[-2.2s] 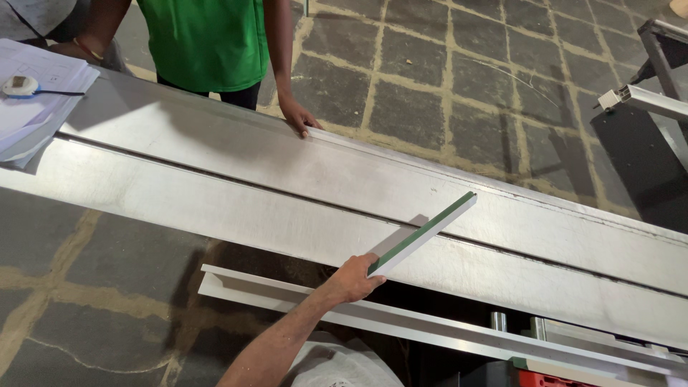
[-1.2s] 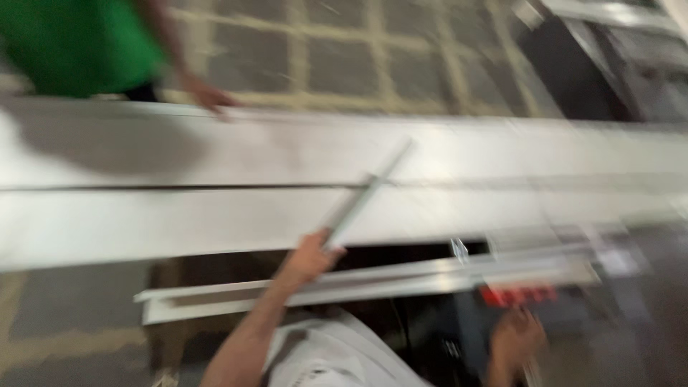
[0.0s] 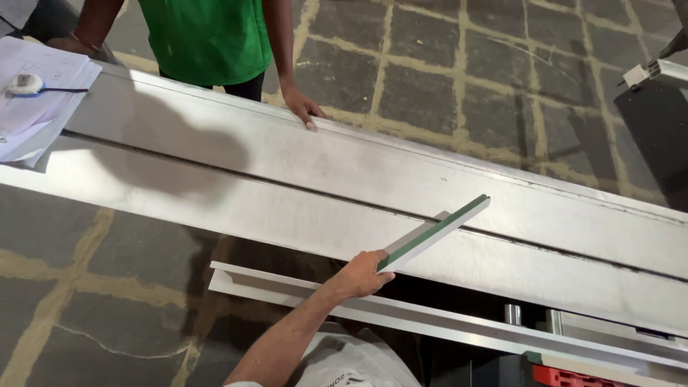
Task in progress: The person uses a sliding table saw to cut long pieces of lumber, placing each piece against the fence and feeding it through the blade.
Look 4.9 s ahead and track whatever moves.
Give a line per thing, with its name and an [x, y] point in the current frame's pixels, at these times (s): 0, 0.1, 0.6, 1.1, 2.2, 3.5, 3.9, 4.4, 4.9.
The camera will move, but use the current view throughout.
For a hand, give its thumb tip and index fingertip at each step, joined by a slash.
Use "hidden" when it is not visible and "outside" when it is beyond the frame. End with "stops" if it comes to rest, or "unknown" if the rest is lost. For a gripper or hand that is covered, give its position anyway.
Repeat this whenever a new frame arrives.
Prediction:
short green and white stick: [432, 233] [432, 236] [432, 239] [431, 243] [393, 247] [410, 239] [416, 233] [408, 223] [405, 217]
left hand: [393, 276]/[386, 262] [393, 277]/[387, 263] [391, 278]/[385, 266] [392, 281]/[386, 270] [357, 280]/[352, 272] [381, 277]/[372, 270] [387, 276]/[377, 266] [385, 266]/[374, 255] [384, 264]/[375, 257]

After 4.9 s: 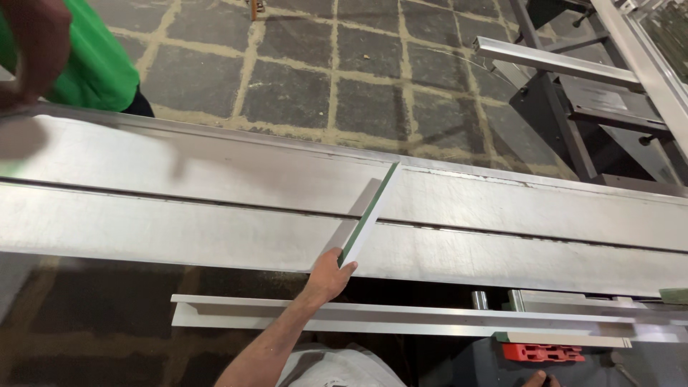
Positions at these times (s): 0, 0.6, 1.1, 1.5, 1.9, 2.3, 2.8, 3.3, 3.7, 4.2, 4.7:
short green and white stick: [369, 215] [375, 219] [379, 221] [381, 227] [392, 241] [395, 248] [405, 259] [397, 242] [396, 231] [410, 232] [400, 251]
left hand: [354, 263]/[345, 258] [359, 266]/[347, 257] [357, 271]/[345, 260] [357, 277]/[344, 263] [358, 282]/[350, 271] [359, 285]/[351, 272] [364, 292]/[357, 277] [350, 268]/[346, 254] [344, 249]/[344, 234] [355, 251]/[357, 234] [354, 263]/[349, 251]
right hand: [551, 346]/[564, 353] [545, 372]/[560, 377] [552, 374]/[566, 376] [553, 367]/[567, 369] [554, 364]/[568, 366] [552, 363]/[567, 365] [553, 365]/[565, 367] [554, 364]/[568, 366] [552, 363]/[565, 366] [548, 365]/[562, 368] [544, 369]/[560, 372]

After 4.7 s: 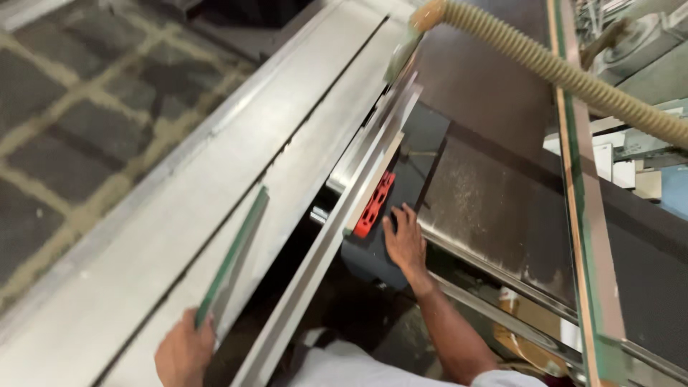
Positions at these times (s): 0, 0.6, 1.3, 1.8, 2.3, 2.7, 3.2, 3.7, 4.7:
short green and white stick: [233, 256] [242, 259] [240, 260] [234, 256] [250, 253] stops
left hand: [208, 314]/[194, 309] [221, 316]/[207, 312] [222, 312]/[207, 319] [218, 312]/[199, 320] [231, 310]/[213, 312] stops

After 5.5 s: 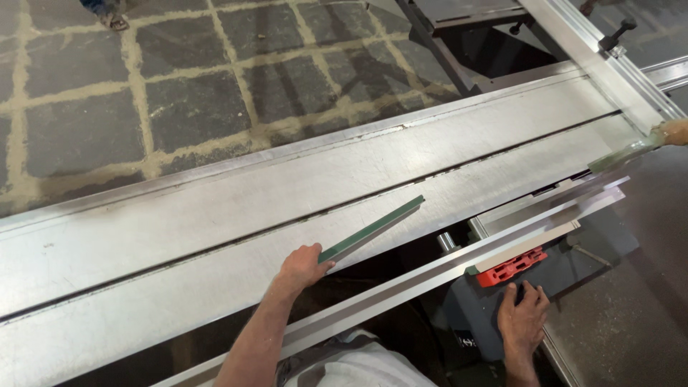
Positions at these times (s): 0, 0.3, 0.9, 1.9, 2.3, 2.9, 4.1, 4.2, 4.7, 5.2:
short green and white stick: [369, 230] [367, 217] [239, 93] [401, 255] [404, 256] [447, 272] [493, 317] [507, 325] [468, 290] [474, 286]
long light blue board: hidden hidden hidden hidden hidden [311, 194] [311, 194] [311, 194] [311, 194] [270, 216]
left hand: [332, 264]/[316, 258] [330, 246]/[314, 245] [254, 158]/[254, 177] [349, 315]/[341, 299] [350, 316]/[343, 300] [378, 324]/[371, 309] [431, 337]/[423, 311] [423, 327]/[414, 301] [328, 268]/[316, 260] [291, 244]/[272, 221]
right hand: [511, 285]/[528, 282] [510, 284]/[527, 282] [507, 285]/[525, 282] [510, 287]/[527, 284] [511, 287]/[528, 286] [529, 283]/[533, 277] [523, 309]/[501, 293] [539, 310]/[514, 294] [491, 272]/[467, 264] [495, 268]/[468, 258]

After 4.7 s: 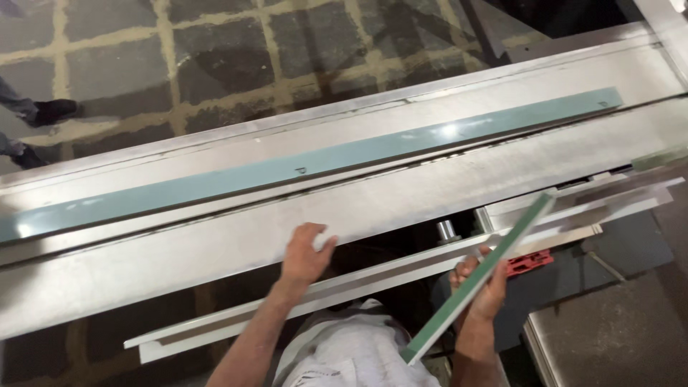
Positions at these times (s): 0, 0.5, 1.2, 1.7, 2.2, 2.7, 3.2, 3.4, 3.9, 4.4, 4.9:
short green and white stick: [479, 277] [486, 274] [503, 285] [512, 294] [510, 291] [511, 295] [509, 292] [504, 288] [499, 281] [500, 285] [490, 276]
long light blue board: [299, 168] [278, 181] [241, 206] [255, 209] [292, 242] [361, 254] [367, 255] [372, 258] [371, 259] [373, 265] [381, 281]
left hand: [335, 238]/[324, 229] [301, 210]/[284, 184] [288, 208]/[267, 183] [244, 224]/[223, 203] [280, 263]/[254, 247] [345, 261]/[334, 247] [357, 261]/[343, 250] [360, 261]/[347, 253] [361, 259]/[349, 255] [362, 264]/[348, 263] [368, 279]/[354, 281]
right hand: [507, 262]/[482, 250] [513, 258]/[485, 244] [529, 271]/[499, 253] [541, 285]/[512, 265] [539, 282]/[508, 263] [540, 284]/[511, 264] [538, 280]/[509, 261] [533, 277]/[504, 258] [528, 268]/[497, 251] [528, 272]/[498, 256] [514, 261]/[481, 248]

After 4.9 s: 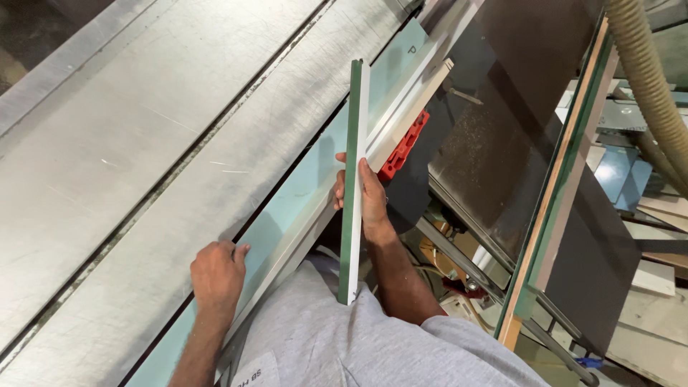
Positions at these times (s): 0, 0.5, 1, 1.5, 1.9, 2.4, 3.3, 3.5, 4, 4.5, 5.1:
short green and white stick: [354, 183] [356, 182] [369, 185] [396, 193] [419, 200] [402, 168] [252, 168] [254, 175] [267, 183] [281, 175] [289, 174]
long light blue board: [256, 249] [261, 236] [298, 184] [344, 117] [363, 78] [307, 154] stops
left hand: [246, 246]/[232, 257] [254, 235]/[245, 243] [283, 184]/[276, 190] [324, 126]/[321, 130] [360, 82]/[352, 71] [359, 260]/[350, 248] [212, 251]/[202, 228] [202, 264]/[192, 245] [217, 263]/[211, 241] [229, 250]/[223, 230] [241, 234]/[236, 214]
right hand: [367, 158]/[334, 158] [369, 159]/[336, 159] [386, 164]/[354, 158] [413, 176]/[384, 167] [435, 194]/[407, 181] [412, 170]/[388, 154] [387, 164]/[396, 151] [385, 159]/[397, 146] [388, 153]/[401, 142] [389, 149]/[402, 140] [393, 149]/[405, 139]

